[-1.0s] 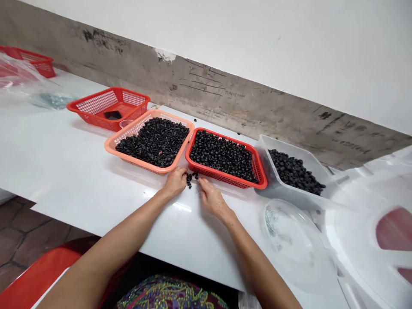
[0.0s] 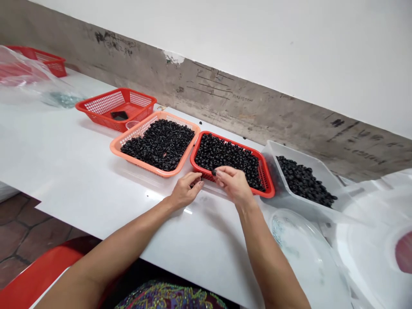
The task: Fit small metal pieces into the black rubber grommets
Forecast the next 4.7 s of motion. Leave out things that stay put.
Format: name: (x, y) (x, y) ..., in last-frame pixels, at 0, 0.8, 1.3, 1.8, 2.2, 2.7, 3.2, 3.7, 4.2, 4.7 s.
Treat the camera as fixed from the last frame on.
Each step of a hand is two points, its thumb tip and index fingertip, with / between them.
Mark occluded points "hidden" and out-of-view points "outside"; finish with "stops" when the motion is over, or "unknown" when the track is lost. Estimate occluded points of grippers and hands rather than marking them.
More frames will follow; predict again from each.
black rubber grommet: (214, 172) (201, 184) (202, 187) (206, 193) (207, 194) (198, 180) (198, 180) (202, 186) (205, 190) (207, 192)
left hand: (201, 183)/(204, 176) (203, 185)/(203, 181) (203, 189)/(204, 184) (209, 193)/(208, 190) (210, 195)/(208, 194) (196, 180)/(199, 176) (196, 180)/(200, 177) (202, 186)/(204, 182) (206, 191)/(207, 187) (208, 194)/(209, 189)
right hand: (216, 170)/(214, 171) (207, 198)/(203, 200) (212, 195)/(210, 199) (209, 197)/(207, 201) (208, 197)/(209, 200) (208, 193)/(203, 187) (197, 194)/(194, 195) (210, 194)/(206, 191) (211, 193)/(210, 191) (209, 196)/(209, 196)

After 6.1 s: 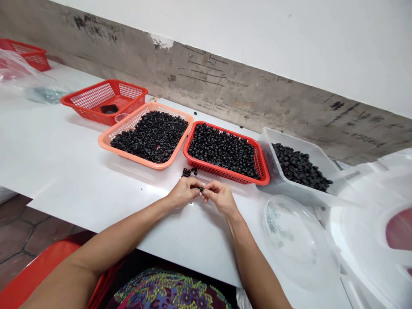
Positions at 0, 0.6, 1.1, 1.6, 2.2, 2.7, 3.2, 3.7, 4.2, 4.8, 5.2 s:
black rubber grommet: hidden hidden hidden hidden hidden hidden hidden hidden (201, 178) (192, 171) (193, 171)
left hand: (200, 192)/(207, 190) (204, 193)/(210, 192) (211, 196)/(213, 181) (207, 195)/(211, 187) (194, 176)/(195, 168) (192, 175)/(194, 167) (192, 174)/(194, 167) (191, 172)/(193, 167) (202, 181)/(209, 173) (191, 170)/(194, 167) (192, 172)/(194, 169)
right hand: (202, 190)/(203, 190) (207, 195)/(198, 187) (207, 195)/(197, 192) (199, 195)/(192, 191) (292, 166)/(298, 157) (229, 163)/(226, 162) (218, 164)/(214, 162) (222, 158)/(222, 160) (204, 177)/(202, 177) (203, 182)/(195, 181) (203, 181)/(199, 184)

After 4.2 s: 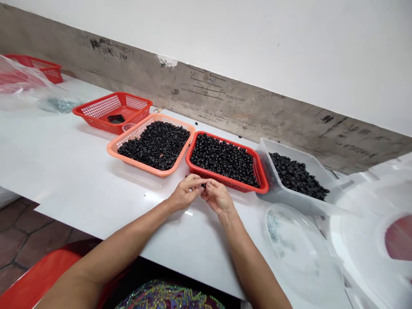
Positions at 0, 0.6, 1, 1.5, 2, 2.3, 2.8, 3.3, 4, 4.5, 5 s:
black rubber grommet: (203, 185) (194, 178) (195, 179) (198, 186) (198, 186) (195, 180) (191, 175) (195, 179) (200, 185) stops
left hand: (204, 188)/(210, 181) (193, 177)/(196, 174) (194, 179)/(196, 177) (200, 188)/(201, 184) (201, 187)/(200, 184) (197, 181)/(197, 178) (191, 174)/(191, 172) (196, 180)/(196, 176) (201, 185)/(201, 182) (199, 188)/(200, 184) (199, 190)/(201, 187)
right hand: (206, 184)/(204, 184) (204, 190)/(197, 188) (204, 189)/(200, 191) (203, 188)/(201, 188) (201, 190)/(197, 188) (198, 192)/(196, 179) (192, 190)/(188, 186) (200, 188)/(192, 185) (206, 186)/(204, 183) (203, 187)/(201, 184) (204, 191)/(202, 192)

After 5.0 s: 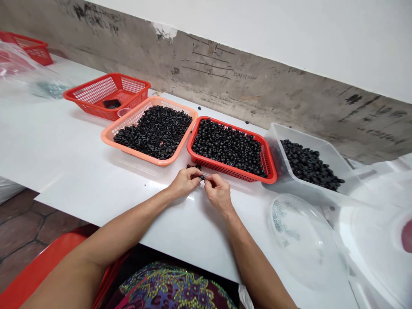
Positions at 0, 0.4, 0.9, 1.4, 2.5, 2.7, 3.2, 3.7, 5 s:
black rubber grommet: (202, 178) (203, 181) (200, 183) (205, 183) (204, 182) (263, 160) hidden hidden hidden
left hand: (201, 181)/(204, 177) (203, 183)/(204, 180) (198, 184)/(203, 184) (205, 184)/(210, 183) (209, 184)/(208, 170) (204, 176)/(201, 165) (189, 164)/(191, 162) (191, 167)/(194, 163) (192, 167)/(194, 165)
right hand: (207, 181)/(205, 182) (206, 183)/(206, 184) (204, 185)/(203, 188) (208, 186)/(202, 179) (205, 184)/(199, 179) (272, 157)/(259, 157) (225, 174)/(221, 175) (225, 179)/(224, 175) (216, 155)/(215, 155)

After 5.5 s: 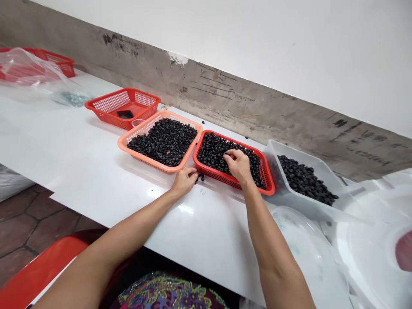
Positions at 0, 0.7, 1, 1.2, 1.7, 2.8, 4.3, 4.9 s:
black rubber grommet: (232, 156) (212, 174) (203, 183) (203, 184) (208, 190) (199, 170) (210, 192) (210, 192)
left hand: (198, 174)/(200, 173) (204, 176)/(201, 177) (206, 181)/(205, 180) (207, 181)/(206, 182) (211, 187)/(211, 187) (197, 172)/(199, 167) (212, 193)/(211, 189) (211, 194)/(212, 190)
right hand: (224, 156)/(224, 154) (205, 194)/(202, 194) (210, 191)/(206, 190) (213, 191)/(212, 191) (212, 193)/(210, 192) (188, 186)/(183, 182) (216, 198)/(210, 190) (219, 196)/(218, 194)

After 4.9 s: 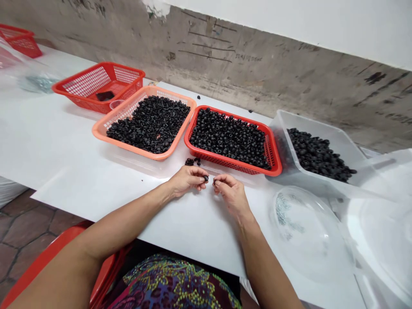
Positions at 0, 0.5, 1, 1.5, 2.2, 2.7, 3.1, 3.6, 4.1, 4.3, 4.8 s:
black rubber grommet: (206, 179) (206, 180) (207, 181) (207, 180) (208, 183) (206, 186) (207, 187) (210, 188) (210, 186) stops
left hand: (207, 181)/(209, 176) (208, 182)/(209, 177) (208, 183)/(209, 179) (207, 182)/(208, 179) (206, 185)/(211, 186) (203, 187)/(207, 189) (204, 189)/(209, 191) (207, 188)/(216, 192) (214, 190)/(218, 180) (217, 194)/(218, 182) (214, 189)/(214, 179)
right hand: (216, 181)/(215, 179) (217, 181)/(216, 178) (213, 182)/(211, 180) (214, 183)/(212, 181) (212, 185)/(210, 187) (208, 188)/(207, 190) (210, 188)/(209, 191) (212, 191)/(211, 186) (213, 189)/(206, 181) (210, 190)/(203, 188) (212, 188)/(205, 183)

